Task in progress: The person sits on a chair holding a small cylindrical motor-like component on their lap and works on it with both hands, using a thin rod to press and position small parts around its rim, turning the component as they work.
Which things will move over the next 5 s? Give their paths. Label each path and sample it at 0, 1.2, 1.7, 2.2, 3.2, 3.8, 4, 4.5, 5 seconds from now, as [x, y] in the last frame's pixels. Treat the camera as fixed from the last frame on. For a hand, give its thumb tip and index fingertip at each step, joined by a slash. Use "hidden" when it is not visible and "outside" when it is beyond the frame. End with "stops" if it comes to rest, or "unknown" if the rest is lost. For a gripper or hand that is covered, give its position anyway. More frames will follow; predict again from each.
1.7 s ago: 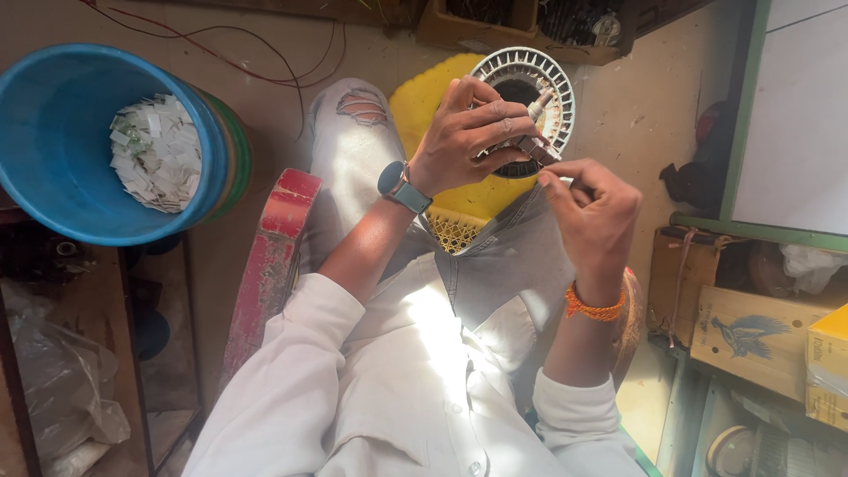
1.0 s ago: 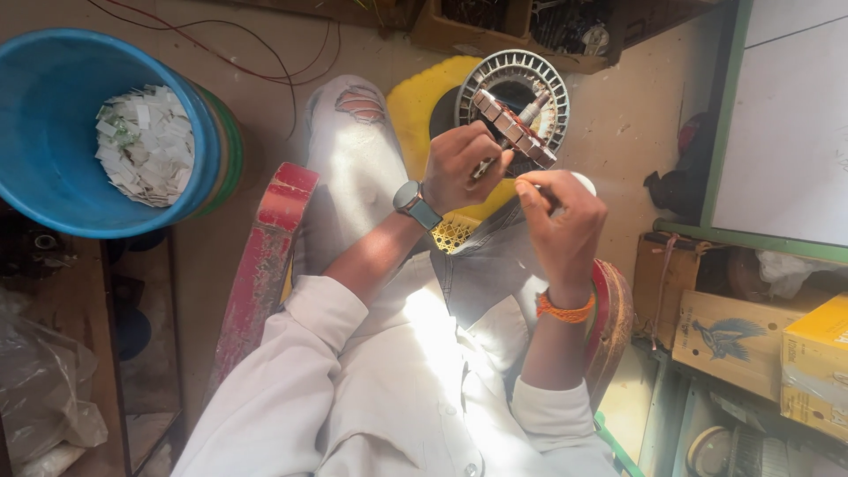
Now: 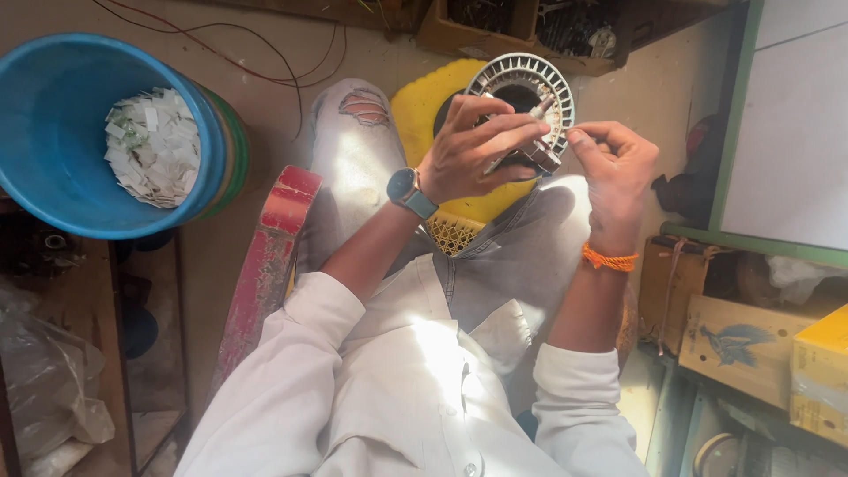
left hand: [530, 171]/[535, 132] [524, 166]/[525, 159] [506, 150]/[495, 152] [505, 147]/[495, 145] [524, 165]/[535, 136] [499, 150]/[489, 152] [501, 148]/[493, 147] [529, 167]/[536, 134] [528, 164]/[535, 135]
right hand: [573, 133]/[574, 130] [511, 191]/[522, 192] [531, 121]/[536, 118] [535, 121]/[537, 117] [527, 182]/[533, 183] [532, 136]/[535, 133] [535, 118]/[534, 114] [564, 150]/[567, 146] [529, 179]/[534, 176]

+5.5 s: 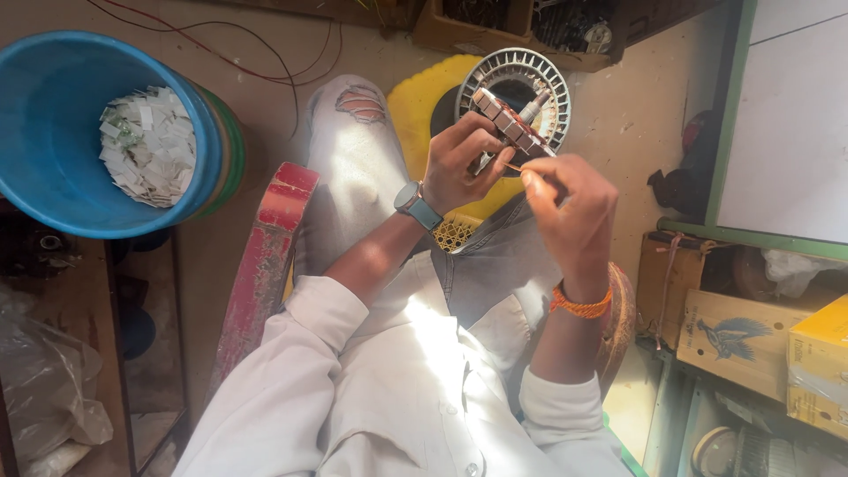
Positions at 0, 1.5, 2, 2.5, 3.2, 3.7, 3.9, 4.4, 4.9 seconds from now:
left hand: [511, 153]/[498, 151] [518, 159]/[533, 130] [521, 159]/[507, 155] [497, 139]/[487, 140] [515, 152]/[518, 128] [519, 159]/[525, 126] [522, 158]/[530, 129] [505, 149]/[493, 150] [507, 142]/[496, 141]
right hand: [530, 176]/[531, 170] [539, 169]/[539, 164] [520, 183]/[527, 180] [532, 111]/[531, 106] [564, 122]/[563, 118] [541, 175]/[547, 167] [521, 181]/[526, 179] [533, 157]/[538, 153] [547, 124]/[548, 124]

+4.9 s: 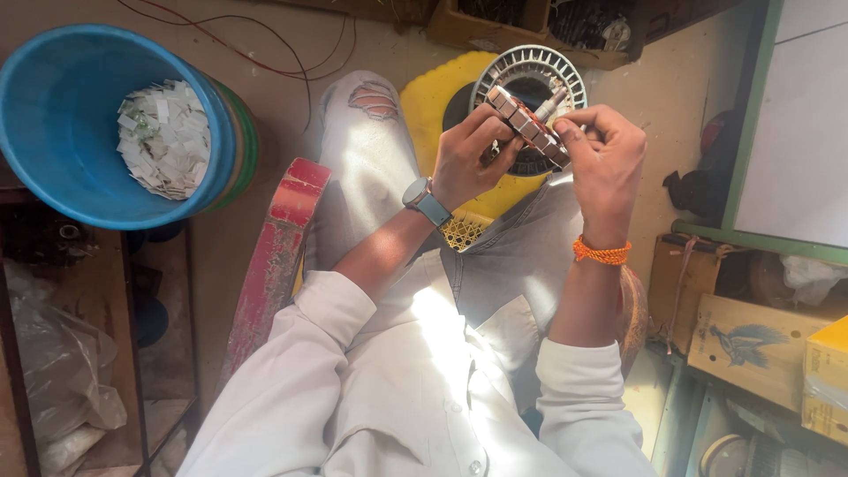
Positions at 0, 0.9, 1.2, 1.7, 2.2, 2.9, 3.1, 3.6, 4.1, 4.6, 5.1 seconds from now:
left hand: [520, 141]/[509, 139] [535, 161]/[546, 131] [543, 159]/[550, 128] [536, 164]/[524, 159] [516, 144]/[505, 147] [540, 163]/[549, 134] [543, 170]/[545, 137] [552, 167]/[553, 132] [548, 180]/[548, 147] [549, 148]/[551, 139] [554, 172]/[546, 152]
right hand: [562, 124]/[563, 123] [534, 174]/[538, 173] [552, 179]/[554, 178] [530, 186]/[533, 178] [544, 116]/[546, 110] [574, 152]/[575, 148] [560, 165]/[563, 163] [563, 168]/[568, 168] [556, 178]/[559, 177] [561, 167]/[565, 169] [543, 181]/[549, 181]

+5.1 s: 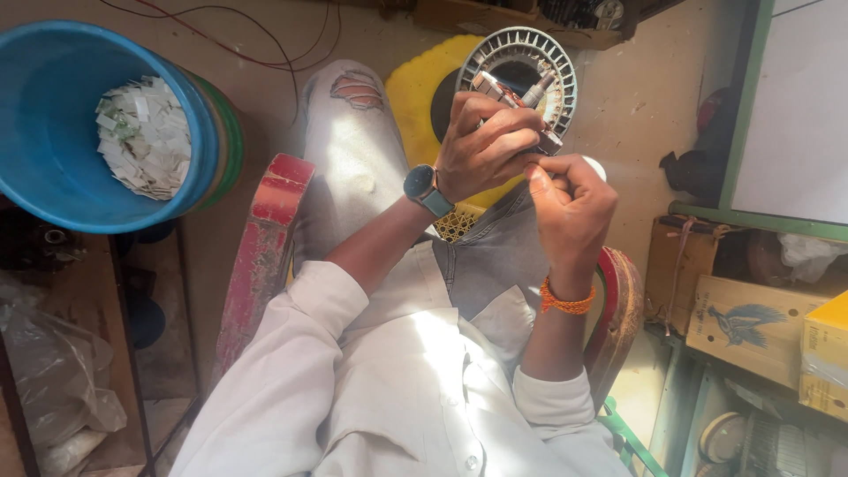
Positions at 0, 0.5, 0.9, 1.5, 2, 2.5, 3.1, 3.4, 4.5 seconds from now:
left hand: [545, 159]/[535, 139] [529, 149]/[538, 112] [505, 157]/[531, 116] [512, 142]/[496, 147] [504, 127]/[489, 132] [525, 148]/[545, 107] [529, 145]/[536, 117] [514, 144]/[528, 141] [519, 135]/[526, 104]
right hand: [533, 169]/[540, 168] [525, 165]/[529, 166] [505, 167]/[508, 166] [529, 181]/[537, 176] [530, 93]/[536, 94] [566, 134]/[566, 131] [537, 158]/[540, 159] [504, 160]/[514, 160] [556, 115]/[558, 111]

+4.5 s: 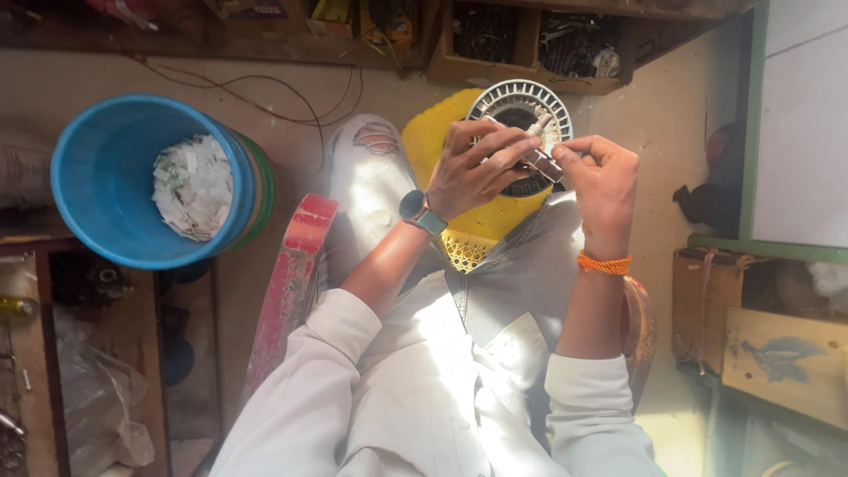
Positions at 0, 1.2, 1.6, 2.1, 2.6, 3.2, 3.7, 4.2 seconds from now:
round motor stator with copper windings and shaft: [523, 148] [513, 153] [501, 144] [513, 150] [516, 154] [519, 153] [519, 151] [510, 145]
left hand: [524, 171]/[527, 143] [512, 187]/[512, 182] [497, 164]/[490, 168] [515, 176]/[511, 159] [522, 176]/[528, 155] [526, 176]/[532, 158] [521, 184]/[529, 172] [504, 160]/[495, 166]
right hand: [557, 152]/[559, 149] [515, 205]/[518, 199] [517, 144]/[519, 143] [542, 151]/[546, 150] [537, 186]/[539, 183] [518, 191]/[526, 185] [517, 193]/[527, 192] [522, 176]/[526, 170]

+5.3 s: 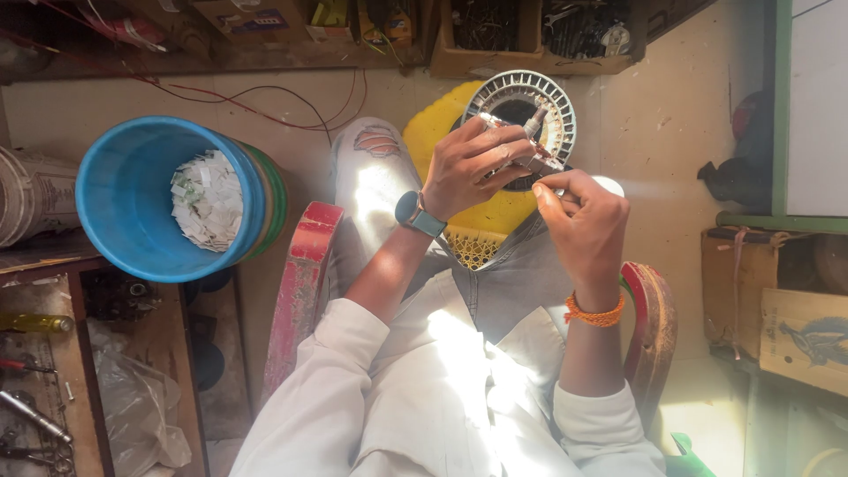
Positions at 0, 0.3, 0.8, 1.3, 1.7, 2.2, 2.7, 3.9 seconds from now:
left hand: [526, 170]/[531, 145] [528, 170]/[532, 144] [528, 169]/[538, 145] [528, 169]/[539, 146] [520, 176]/[516, 175] [505, 161]/[494, 164] [526, 166]/[521, 149] [514, 165]/[505, 167]
right hand: [541, 188]/[546, 187] [554, 182]/[556, 182] [549, 187]/[554, 184] [550, 196]/[553, 193] [518, 197]/[526, 194] [519, 141]/[522, 137] [559, 129]/[565, 134] [533, 187]/[534, 180]

